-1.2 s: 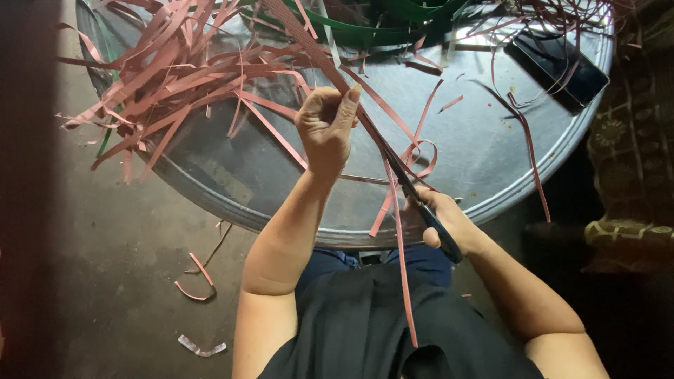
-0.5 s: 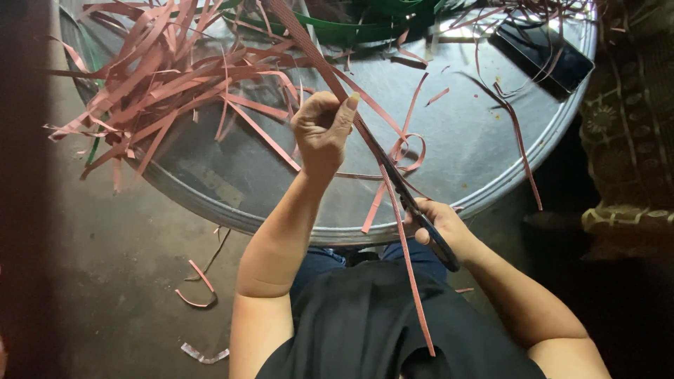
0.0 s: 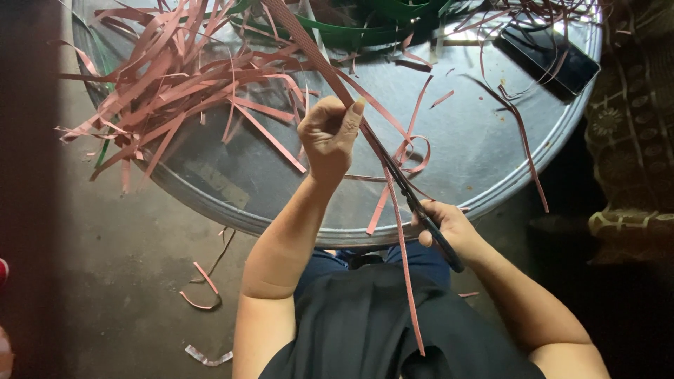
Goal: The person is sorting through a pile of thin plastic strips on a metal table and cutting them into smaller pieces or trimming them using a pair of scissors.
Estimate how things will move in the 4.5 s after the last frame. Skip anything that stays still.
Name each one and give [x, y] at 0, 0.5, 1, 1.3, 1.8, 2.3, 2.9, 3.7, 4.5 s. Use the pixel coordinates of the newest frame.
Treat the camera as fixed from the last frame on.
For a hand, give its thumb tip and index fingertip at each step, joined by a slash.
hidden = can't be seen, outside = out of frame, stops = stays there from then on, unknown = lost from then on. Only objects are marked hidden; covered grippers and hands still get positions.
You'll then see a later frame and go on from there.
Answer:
black-handled scissors: [409, 194] [410, 193] [409, 189] [416, 187] [415, 188] [417, 183] stops
left hand: [360, 104]/[353, 117] [348, 99]/[349, 114] [347, 99]/[346, 110] [363, 110]/[359, 118] [353, 103]/[354, 117] [363, 105]/[361, 119] [365, 102]/[363, 114] [368, 104]/[366, 109] [364, 110]/[363, 119]
right hand: [419, 235]/[415, 219] [415, 235]/[417, 217] [411, 234]/[416, 211] [420, 241]/[415, 204] [422, 235]/[413, 206] [422, 230]/[423, 205] [422, 232]/[431, 209] [434, 245]/[415, 205] [431, 226]/[427, 213]

